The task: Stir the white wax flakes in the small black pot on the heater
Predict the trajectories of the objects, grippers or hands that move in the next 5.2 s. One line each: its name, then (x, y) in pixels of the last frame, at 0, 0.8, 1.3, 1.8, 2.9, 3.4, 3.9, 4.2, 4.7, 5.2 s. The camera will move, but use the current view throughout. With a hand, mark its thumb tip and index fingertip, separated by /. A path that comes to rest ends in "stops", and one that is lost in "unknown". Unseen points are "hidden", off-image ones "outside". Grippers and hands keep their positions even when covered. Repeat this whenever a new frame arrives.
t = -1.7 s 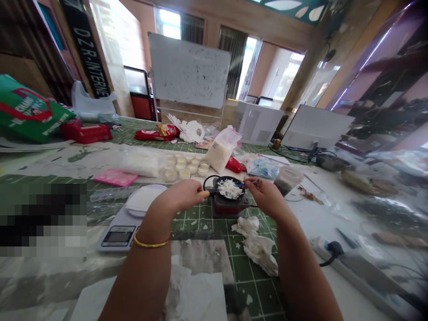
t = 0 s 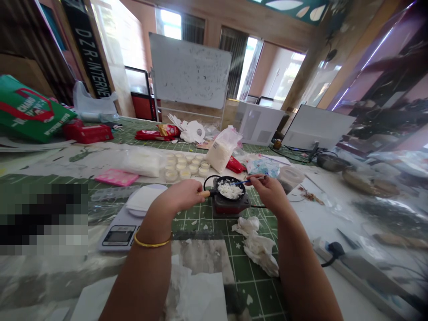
thin blue stirring stick: (246, 182) (241, 180) (237, 183) (239, 189) (241, 186) (249, 183) (237, 188) (248, 181) (240, 188) (246, 186)
right hand: (250, 177)/(246, 178) (244, 179)/(241, 179) (243, 182)/(238, 181) (249, 185)/(245, 186) (248, 185)/(244, 186) (254, 180)/(250, 181) (245, 186)/(240, 187) (255, 179)/(251, 179) (248, 185)/(244, 187) (253, 183)/(248, 183)

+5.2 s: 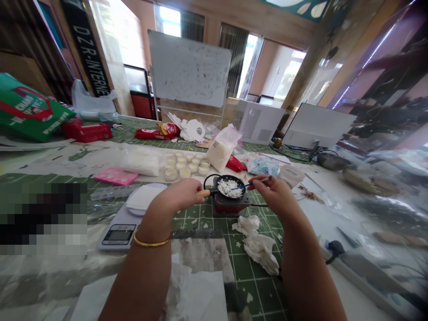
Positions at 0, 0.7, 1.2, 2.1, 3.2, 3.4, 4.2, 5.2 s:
thin blue stirring stick: (246, 185) (237, 188) (244, 188) (246, 177) (248, 189) (241, 190) (237, 187) (235, 182)
right hand: (253, 181)/(248, 182) (245, 185)/(240, 185) (254, 183)/(250, 188) (251, 175)/(248, 175) (256, 183)/(254, 190) (249, 186)/(245, 190) (244, 186)/(240, 186) (241, 182)/(237, 182)

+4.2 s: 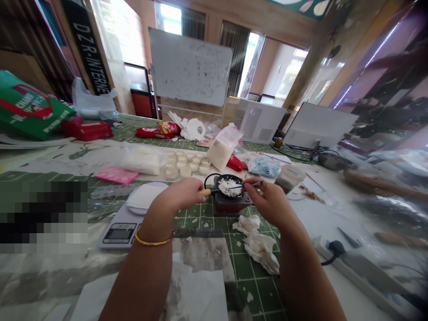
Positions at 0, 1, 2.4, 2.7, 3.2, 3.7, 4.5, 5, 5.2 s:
thin blue stirring stick: (238, 186) (236, 181) (242, 177) (245, 178) (250, 181) (252, 186) (248, 190) (235, 191) (239, 186)
right hand: (245, 185)/(241, 185) (242, 181)/(238, 181) (249, 177)/(246, 177) (252, 178)/(248, 178) (257, 179)/(254, 180) (260, 182)/(256, 184) (254, 183)/(252, 190) (245, 187)/(240, 190) (245, 185)/(240, 185)

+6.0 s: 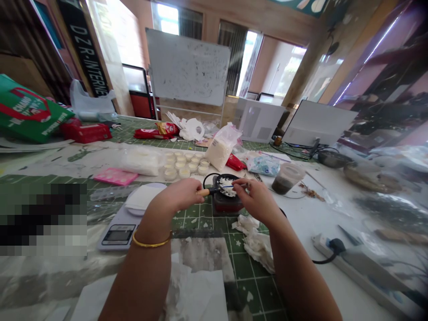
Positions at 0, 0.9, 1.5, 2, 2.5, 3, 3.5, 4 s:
thin blue stirring stick: (230, 185) (230, 180) (233, 177) (234, 180) (239, 177) (235, 179) (243, 179) (247, 181)
right hand: (237, 185)/(233, 186) (238, 181)/(233, 180) (240, 179)/(235, 177) (241, 180)/(237, 181) (245, 177)/(241, 176) (242, 180)/(237, 180) (251, 179)/(247, 179) (253, 180)/(249, 181)

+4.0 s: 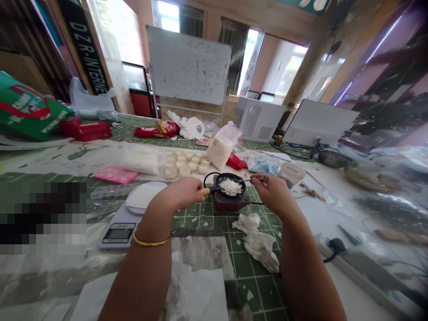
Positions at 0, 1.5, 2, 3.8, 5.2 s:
thin blue stirring stick: (247, 180) (250, 187) (241, 185) (242, 186) (247, 183)
left hand: (204, 198)/(200, 198) (205, 199)/(199, 199) (206, 198)/(200, 198) outside/(227, 266) (210, 194)/(199, 201)
right hand: (254, 179)/(250, 180) (258, 182)/(254, 188) (249, 184)/(244, 184) (250, 183)/(247, 183) (253, 181)/(249, 182)

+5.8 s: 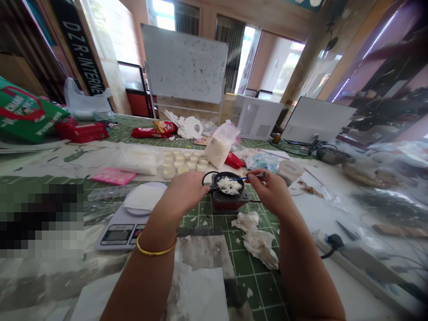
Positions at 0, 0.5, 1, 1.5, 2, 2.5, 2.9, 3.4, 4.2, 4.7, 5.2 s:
thin blue stirring stick: (244, 178) (236, 182) (238, 178) (239, 181) (244, 181) (246, 175) (244, 174) (238, 177) (244, 176) (240, 177) (249, 179)
left hand: (208, 187)/(202, 185) (212, 166)/(205, 149) (211, 195)/(200, 200) (207, 194)/(195, 201) (205, 197)/(196, 201) (204, 197)/(196, 200) (205, 197)/(196, 200) (205, 196)/(196, 200) (204, 198)/(195, 201) (205, 197)/(196, 201) (206, 195)/(197, 199)

